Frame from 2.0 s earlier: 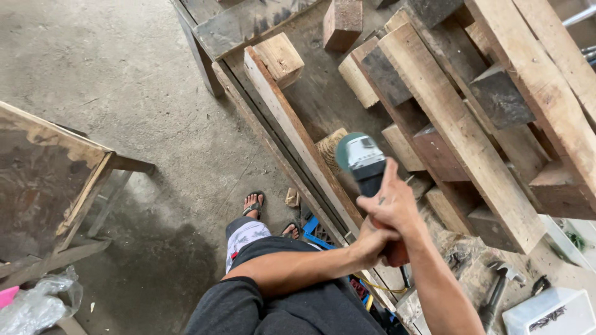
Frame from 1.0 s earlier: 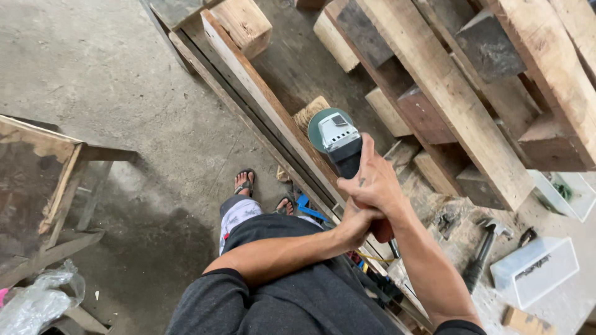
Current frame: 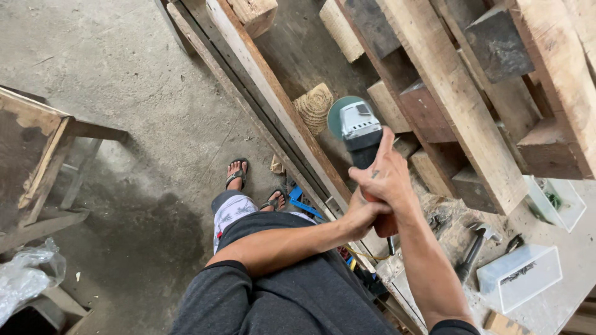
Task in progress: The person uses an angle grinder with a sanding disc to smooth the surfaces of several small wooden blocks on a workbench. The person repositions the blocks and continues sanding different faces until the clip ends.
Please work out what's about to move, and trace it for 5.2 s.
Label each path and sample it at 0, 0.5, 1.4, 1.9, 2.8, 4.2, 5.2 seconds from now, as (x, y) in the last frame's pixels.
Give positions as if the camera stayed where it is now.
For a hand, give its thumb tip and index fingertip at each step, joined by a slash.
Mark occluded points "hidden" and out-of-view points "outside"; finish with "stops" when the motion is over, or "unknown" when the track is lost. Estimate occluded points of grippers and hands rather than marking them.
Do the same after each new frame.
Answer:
angle grinder with green sanding disc: (366, 156) (384, 152) (373, 149) (345, 153) (354, 174) (331, 190) (292, 218)
left hand: (389, 212)/(382, 180) (405, 202)/(403, 180) (390, 201)/(385, 183) (383, 204)/(377, 174) (384, 231)/(376, 200) (339, 252)/(346, 232) (249, 272)/(264, 267)
right hand: (350, 172)/(382, 127) (370, 160)/(408, 120) (356, 157)/(393, 125) (339, 166)/(372, 119) (339, 184)/(369, 142) (312, 190)/(356, 168) (275, 205)/(329, 226)

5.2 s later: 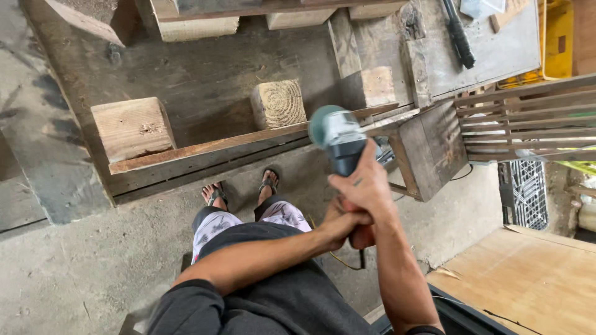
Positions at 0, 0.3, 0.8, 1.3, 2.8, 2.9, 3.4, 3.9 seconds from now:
angle grinder with green sanding disc: (347, 166) (371, 158) (395, 152) (382, 150) (309, 172) (294, 175) (306, 167) (269, 175)
left hand: (374, 217)/(373, 203) (387, 213)/(386, 196) (405, 201)/(404, 187) (396, 202)/(394, 188) (344, 221)/(336, 197) (332, 225)/(322, 202) (340, 216)/(331, 195) (311, 223)/(300, 195)
right hand: (333, 177)/(370, 138) (354, 167)/(394, 138) (382, 156)/(419, 134) (372, 160)/(405, 133) (294, 185)/(326, 138) (280, 192)/(309, 141) (292, 179)/(326, 133) (254, 194)/(279, 142)

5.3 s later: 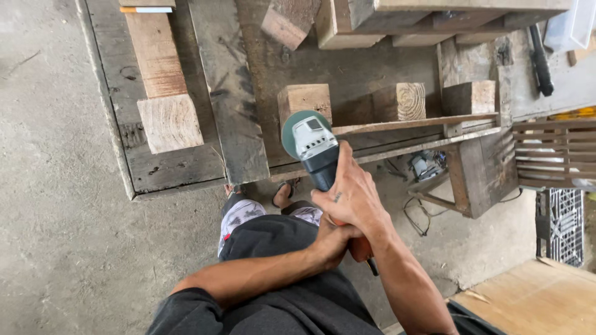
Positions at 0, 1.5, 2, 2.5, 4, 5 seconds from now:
angle grinder with green sanding disc: (326, 176) (328, 92) (325, 84) (328, 72) (338, 86) (352, 82)
left hand: (366, 231)/(362, 206) (390, 94)/(368, 82) (386, 80)/(360, 67) (388, 77)/(363, 64) (397, 89)/(379, 78) (408, 96)/(386, 81)
right hand: (319, 194)/(347, 146) (337, 114)/(314, 61) (337, 104)/(307, 52) (338, 96)/(314, 40) (351, 108)/(326, 56) (356, 104)/(343, 48)

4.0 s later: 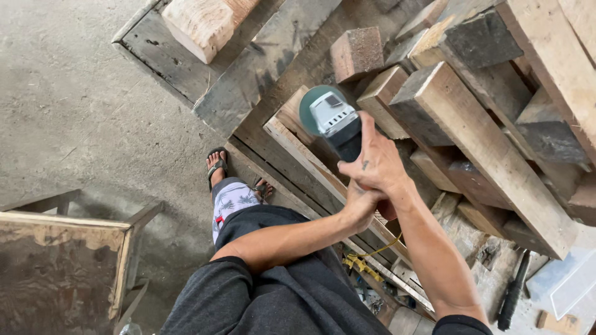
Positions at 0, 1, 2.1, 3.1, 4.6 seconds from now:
angle grinder with green sanding disc: (350, 146) (363, 153) (362, 193) (344, 172) (358, 203)
left hand: (391, 195)/(385, 175) (394, 205)/(388, 181) (362, 257)/(365, 227) (344, 236)/(349, 209) (345, 258)/(353, 230)
right hand: (343, 168)/(361, 113) (350, 169)/(378, 121) (342, 196)/(392, 174) (324, 174)/(375, 155) (342, 197)/(391, 194)

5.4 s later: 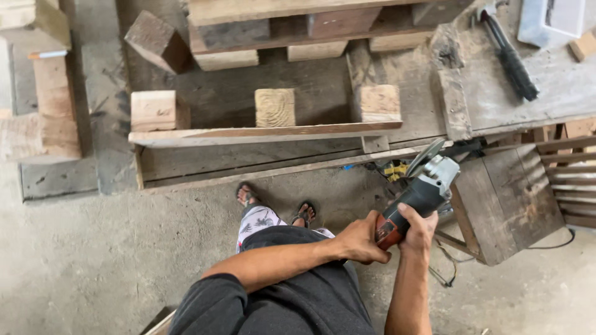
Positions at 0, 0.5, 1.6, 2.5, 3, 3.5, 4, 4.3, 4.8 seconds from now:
angle grinder with green sanding disc: (416, 200) (427, 247) (417, 227) (355, 239) (351, 230) (350, 233) (349, 233) (347, 228) (343, 228)
wooden plank with three attached blocks: (271, 129) (268, 133) (255, 116) (251, 127) (247, 124) (246, 121) stops
left hand: (385, 257)/(377, 226) (336, 142)/(324, 126) (297, 165)/(315, 113) (276, 170)/(307, 128) (271, 163)/(302, 125) (270, 161)/(301, 123) stops
right hand: (403, 207)/(411, 194) (431, 242)/(438, 233) (416, 226)/(419, 210) (350, 238)/(358, 214) (345, 232)/(351, 208) (343, 235)/(351, 210) (342, 235)/(350, 211) (340, 231)/(346, 209) (338, 227)/(343, 208)

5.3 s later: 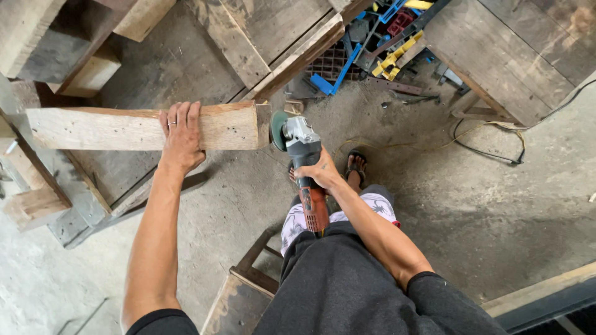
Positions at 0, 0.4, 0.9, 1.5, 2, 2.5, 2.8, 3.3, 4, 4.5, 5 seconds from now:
angle grinder with green sanding disc: (307, 167) (306, 167) (298, 163) (301, 158) (300, 155) (299, 161) (300, 161) (302, 157) (303, 153) (303, 156) (306, 170)
right hand: (297, 173)/(302, 146) (296, 175)/(301, 145) (290, 171)/(298, 136) (289, 165)/(296, 133) (291, 164)/(299, 134) (289, 171)/(297, 136) (290, 171)/(299, 137) (292, 165)/(299, 135) (297, 156)/(300, 135) (297, 163)/(301, 142) (296, 172)/(299, 151)

